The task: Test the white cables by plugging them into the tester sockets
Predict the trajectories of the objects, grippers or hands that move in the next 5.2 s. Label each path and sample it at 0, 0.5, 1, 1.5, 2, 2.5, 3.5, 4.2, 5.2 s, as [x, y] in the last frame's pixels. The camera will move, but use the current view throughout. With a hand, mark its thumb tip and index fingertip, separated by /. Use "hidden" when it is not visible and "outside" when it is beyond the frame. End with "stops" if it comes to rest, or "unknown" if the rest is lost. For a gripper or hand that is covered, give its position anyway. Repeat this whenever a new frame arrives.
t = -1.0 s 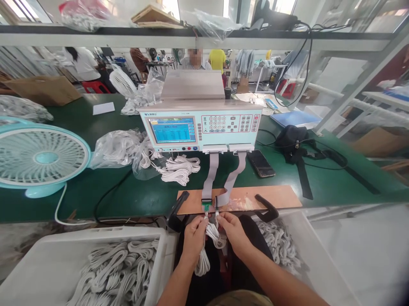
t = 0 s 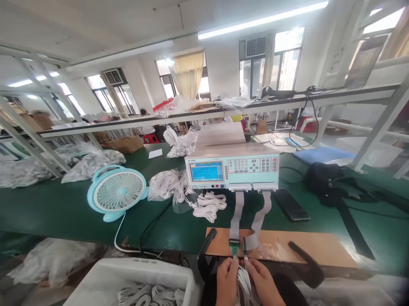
coiled white cable: [244, 282] [249, 291] hidden hidden hidden hidden hidden hidden hidden
coiled white cable: outside outside outside outside [252, 294] [251, 286] [243, 285] stops
left hand: [239, 257]/[237, 272] [242, 260]/[243, 272] [243, 269]/[253, 284] [255, 293]/[250, 284] [253, 290]/[253, 284] [243, 269]/[246, 280] [182, 297]/[188, 295] outside unknown
right hand: [245, 261]/[241, 264] [244, 264]/[244, 271] outside [261, 295]/[255, 295] [248, 265]/[250, 277] [245, 260]/[247, 269] [241, 265]/[243, 264] [240, 268]/[243, 265] [244, 258]/[243, 267]

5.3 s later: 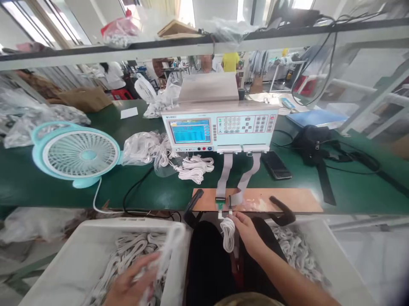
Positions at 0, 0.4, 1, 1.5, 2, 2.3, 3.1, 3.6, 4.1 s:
coiled white cable: [171, 248] [213, 250] [238, 242] [250, 248] [238, 260] [236, 270] [231, 233] stops
coiled white cable: [153, 287] [183, 286] [221, 283] [222, 272] [228, 280] [229, 287] [222, 255] [210, 254] [215, 248]
left hand: [170, 259]/[170, 252] [224, 209]/[226, 217] [228, 242]/[228, 242] [236, 252]/[236, 238] [234, 245]/[236, 244] [232, 243]/[233, 240] [227, 222]/[227, 220] [226, 221]/[225, 231] [223, 216]/[222, 227]
right hand: [230, 214]/[228, 220] [231, 214]/[231, 220] [274, 250]/[274, 246] [247, 263]/[244, 257] [243, 248]/[241, 260] [243, 264]/[235, 262] [233, 216]/[234, 223] [232, 215]/[232, 222] [231, 211]/[229, 216]

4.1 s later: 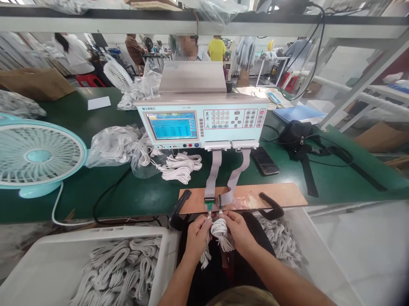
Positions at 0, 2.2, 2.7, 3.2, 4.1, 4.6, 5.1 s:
coiled white cable: [205, 254] [236, 271] [238, 275] [231, 269] [228, 242] [226, 239] [219, 236]
left hand: [212, 218]/[212, 230] [238, 227]/[240, 242] [245, 234]/[247, 253] [231, 230]/[236, 239] [223, 233]/[224, 232] [216, 224]/[218, 231] [212, 220]/[215, 228]
right hand: [221, 214]/[219, 218] [240, 295]/[233, 293] [242, 305]/[235, 302] [233, 259]/[232, 264] [221, 218]/[222, 226] [220, 215]/[220, 223] [220, 216]/[220, 223]

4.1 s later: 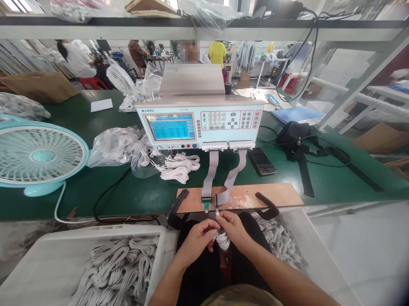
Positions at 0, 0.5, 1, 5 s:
coiled white cable: [222, 240] [221, 237] [214, 234] [211, 232]
left hand: [218, 231]/[219, 230] [212, 222]/[213, 230] [208, 218]/[211, 226] unknown

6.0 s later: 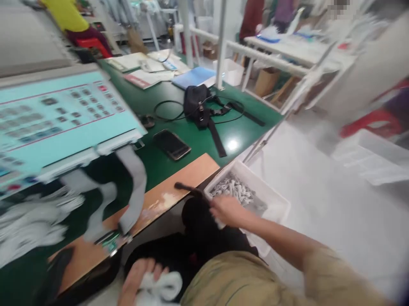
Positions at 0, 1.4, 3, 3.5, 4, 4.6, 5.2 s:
coiled white cable: [167, 286] [161, 289] [132, 270] [129, 269] [128, 275] [123, 279] [120, 280]
coiled white cable: [148, 296] outside hidden outside outside [125, 299] [122, 303]
left hand: [152, 257]/[147, 275] [148, 272]/[154, 281] unknown
right hand: [213, 213]/[212, 213] [151, 275]/[147, 275] [121, 255]/[131, 256] [123, 254]/[130, 256] [110, 257]/[122, 259] [106, 260]/[117, 264] [104, 270]/[114, 267]

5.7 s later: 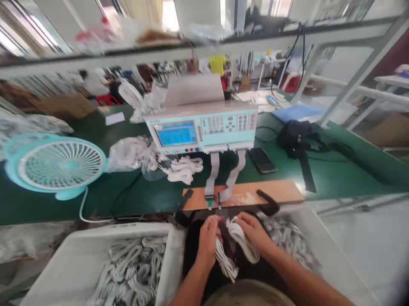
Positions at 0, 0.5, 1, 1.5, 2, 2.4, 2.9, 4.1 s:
coiled white cable: [225, 259] [238, 279] [245, 302] [237, 289] [221, 227] stops
left hand: [217, 218]/[221, 225] [241, 228]/[247, 239] [244, 299]/[242, 291] [233, 262]/[232, 270] [216, 219]/[215, 218] [215, 218]/[218, 226] [215, 218]/[217, 227] [211, 214]/[216, 217]
right hand: [239, 221]/[242, 229] [244, 297]/[237, 298] [246, 294]/[245, 294] [237, 272]/[237, 279] [222, 214]/[224, 221] [221, 213]/[223, 220] stops

